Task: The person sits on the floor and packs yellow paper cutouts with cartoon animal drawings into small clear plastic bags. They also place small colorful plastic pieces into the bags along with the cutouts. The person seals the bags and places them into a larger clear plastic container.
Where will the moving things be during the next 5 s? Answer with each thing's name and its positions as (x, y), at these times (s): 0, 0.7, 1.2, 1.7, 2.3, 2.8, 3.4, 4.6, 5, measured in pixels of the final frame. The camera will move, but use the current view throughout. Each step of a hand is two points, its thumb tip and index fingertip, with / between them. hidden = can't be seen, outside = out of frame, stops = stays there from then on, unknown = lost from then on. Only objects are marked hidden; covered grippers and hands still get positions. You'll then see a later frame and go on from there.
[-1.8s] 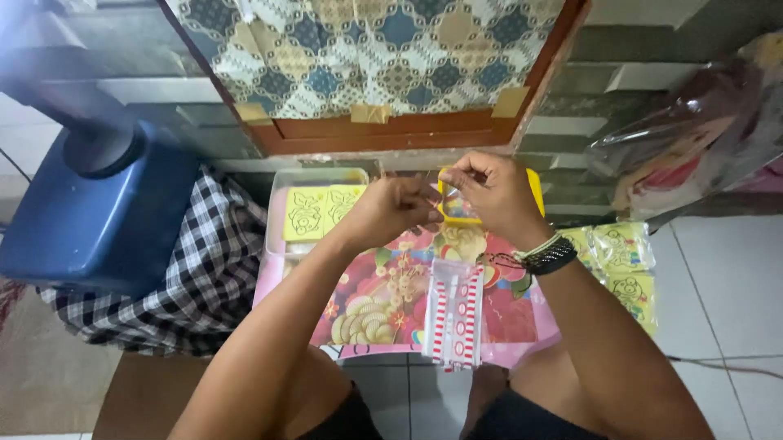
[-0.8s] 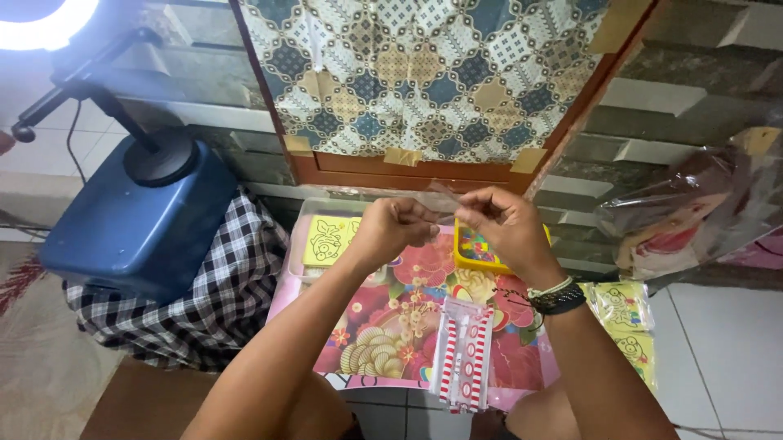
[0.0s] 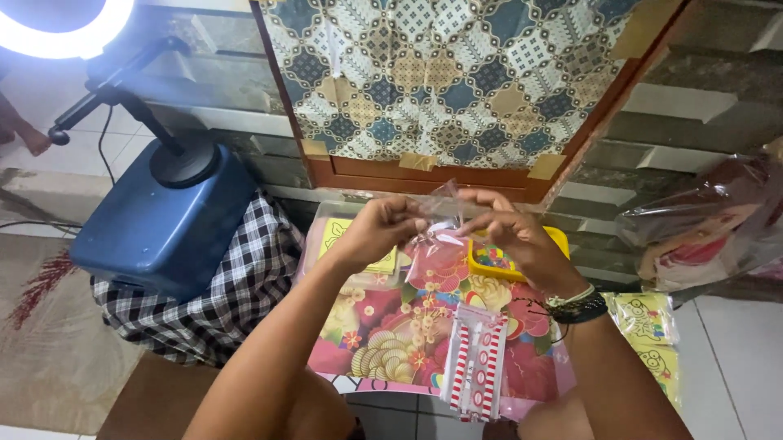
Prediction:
small clear plastic bag: (438, 214) (449, 224) (445, 239) (392, 223) (289, 230) (304, 239) (408, 243) (442, 240) (444, 243)
yellow paper card with cartoon fish drawing: (380, 254) (380, 254) (380, 254) (380, 254) (374, 241) (379, 212) (466, 202) (444, 250) (442, 246)
left hand: (421, 226)/(425, 217) (434, 227)/(435, 181) (428, 242)/(440, 227) (357, 241)/(358, 241) (271, 247)/(275, 249) (287, 247)/(293, 245) (395, 251)/(401, 243) (425, 256)/(437, 224) (423, 268)/(431, 234)
right hand: (489, 224)/(453, 238) (462, 250)/(456, 224) (454, 256)/(455, 247) (427, 227)/(422, 205) (372, 269)/(368, 241) (394, 217)/(395, 214) (504, 210)/(511, 207) (470, 241)/(467, 235) (467, 244)/(469, 232)

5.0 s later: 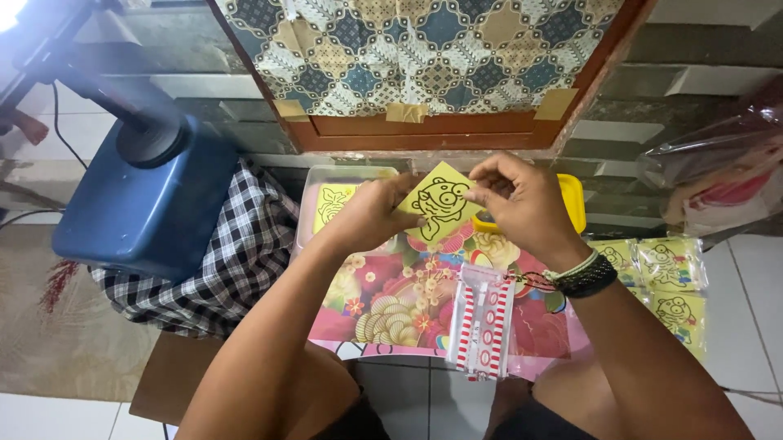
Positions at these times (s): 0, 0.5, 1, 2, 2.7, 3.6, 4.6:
small clear plastic bag: (443, 199) (437, 200) (451, 177) (447, 150) (433, 150) (433, 149) (447, 160)
yellow paper card with cartoon fish drawing: (440, 203) (427, 220) (440, 186) (431, 158) (413, 156) (415, 156) (430, 164)
strip of small colorful plastic pieces: hidden hidden hidden hidden (535, 200) (504, 177) (505, 177)
left hand: (422, 229)/(429, 191) (437, 219)/(436, 186) (420, 209)/(416, 182) (411, 173)/(400, 143) (395, 170)/(393, 150) (396, 173)/(393, 150) (405, 175)/(404, 157)
right hand: (468, 199)/(469, 184) (453, 206)/(455, 196) (487, 171)/(486, 171) (536, 190)/(530, 186) (538, 199)/(534, 200) (516, 180)/(511, 174) (515, 165)/(514, 157)

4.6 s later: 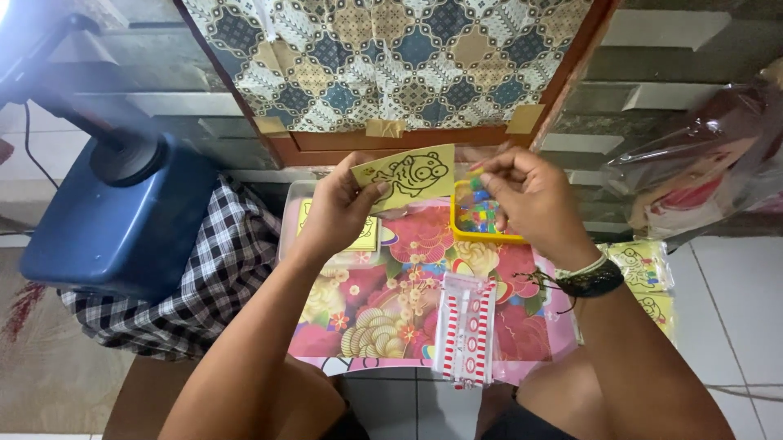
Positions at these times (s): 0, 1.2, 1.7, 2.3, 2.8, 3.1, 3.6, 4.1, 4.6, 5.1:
small clear plastic bag: (422, 174) (432, 197) (423, 179) (419, 189) (422, 199) (422, 207) (427, 190) (413, 195) (372, 184) (328, 177)
yellow paper card with cartoon fish drawing: (406, 177) (422, 199) (408, 185) (406, 191) (412, 199) (417, 203) (420, 190) (406, 197) (356, 188) (311, 181)
strip of small colorful plastic pieces: (477, 188) (442, 201) (416, 192) (416, 200) (411, 213) (407, 220) (404, 218) (393, 222) (347, 210) (300, 203)
left hand: (382, 188)/(380, 171) (420, 205)/(415, 196) (401, 191)/(395, 181) (403, 191)/(395, 185) (407, 191)/(403, 192) (411, 198)/(410, 199) (417, 243)/(403, 159) (405, 241)/(393, 161) (357, 223)/(350, 161) (313, 216)/(296, 157)
right hand: (486, 177)/(485, 169) (464, 194)/(457, 182) (464, 186)/(472, 171) (446, 210)/(444, 197) (435, 226)/(430, 222) (414, 260)/(415, 241) (437, 215)/(438, 217) (421, 223)/(421, 223) (408, 188)/(409, 198) (402, 197)/(412, 190)

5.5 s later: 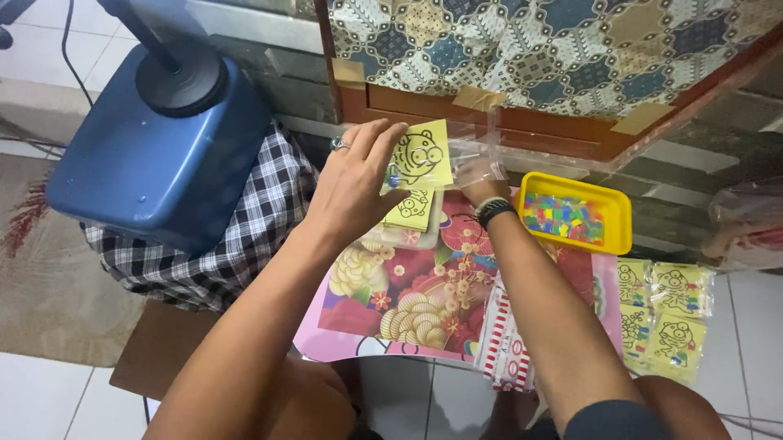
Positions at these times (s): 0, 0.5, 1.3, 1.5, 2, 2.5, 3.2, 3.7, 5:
small clear plastic bag: (428, 155) (462, 152) (569, 195) (577, 198) (611, 184) (582, 188) (561, 147) (570, 185) (570, 217)
yellow paper card with cartoon fish drawing: (410, 156) (442, 153) (551, 193) (564, 197) (599, 180) (572, 186) (543, 150) (554, 195) (562, 231)
strip of small colorful plastic pieces: (393, 178) (417, 174) (501, 204) (514, 210) (534, 187) (515, 194) (506, 179) (524, 222) (540, 254)
thin wooden stick: (471, 171) (483, 168) (579, 189) (576, 196) hidden hidden hidden hidden hidden
left hand: (401, 194)/(406, 124) (423, 193)/(430, 121) (510, 224)/(544, 152) (523, 228)/(564, 158) (549, 192)/(502, 102) (521, 187)/(511, 177) (507, 162)/(492, 155) (528, 183)/(515, 164) (543, 202)/(562, 168)
right hand: (454, 176)/(467, 175) (488, 154)/(488, 153) (563, 201)/(574, 184) (572, 209)/(577, 193) (587, 208)/(591, 187) (572, 203)/(567, 201) (634, 168)/(632, 158) (580, 185)/(578, 189) (598, 178)/(576, 190)

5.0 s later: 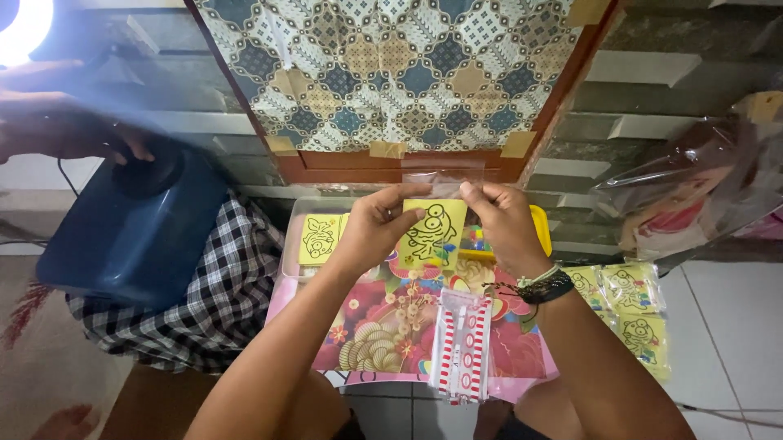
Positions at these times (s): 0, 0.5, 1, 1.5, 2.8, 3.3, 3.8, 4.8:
small clear plastic bag: (436, 220) (431, 218) (443, 231) (473, 230) (642, 292) (629, 289) stops
yellow paper card with cartoon fish drawing: (432, 232) (428, 231) (443, 232) (472, 230) (641, 292) (628, 289) stops
strip of small colorful plastic pieces: (434, 257) (432, 255) (451, 250) (482, 250) (656, 309) (643, 305) (641, 303) (637, 300)
left hand: (424, 213)/(430, 185) (423, 216)/(422, 182) (434, 221)/(439, 210) (466, 218)/(466, 209) (331, 227)/(330, 235) (396, 234)/(394, 236) (430, 250)/(440, 246) (411, 272)/(412, 264)
right hand: (466, 188)/(455, 201) (451, 216)/(454, 191) (475, 225)/(473, 214) (498, 223)/(504, 209) (676, 296)/(672, 290) (662, 293)/(673, 286) (556, 283)/(550, 280) (477, 304)/(475, 300)

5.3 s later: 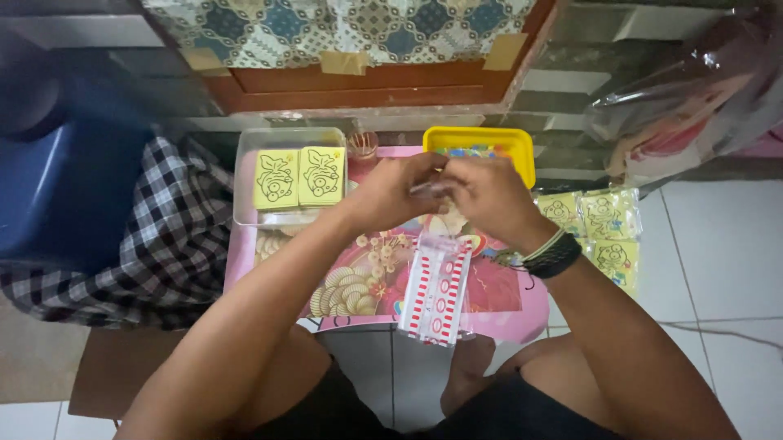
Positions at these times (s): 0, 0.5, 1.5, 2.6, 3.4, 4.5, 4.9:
small clear plastic bag: (436, 186) (391, 160) (354, 130) (352, 143) (310, 157) (258, 125) (248, 124)
left hand: (445, 210)/(450, 168) (401, 189)/(405, 172) (327, 127)/(339, 127) (349, 179)/(361, 153) (298, 182)/(294, 173) (268, 160)/(261, 141) (264, 156)/(257, 140)
right hand: (450, 185)/(443, 187) (409, 152)/(407, 151) (389, 126)/(367, 133) (371, 182)/(375, 181) (476, 175)/(477, 158) (292, 191)/(298, 190) (294, 189)/(301, 192)

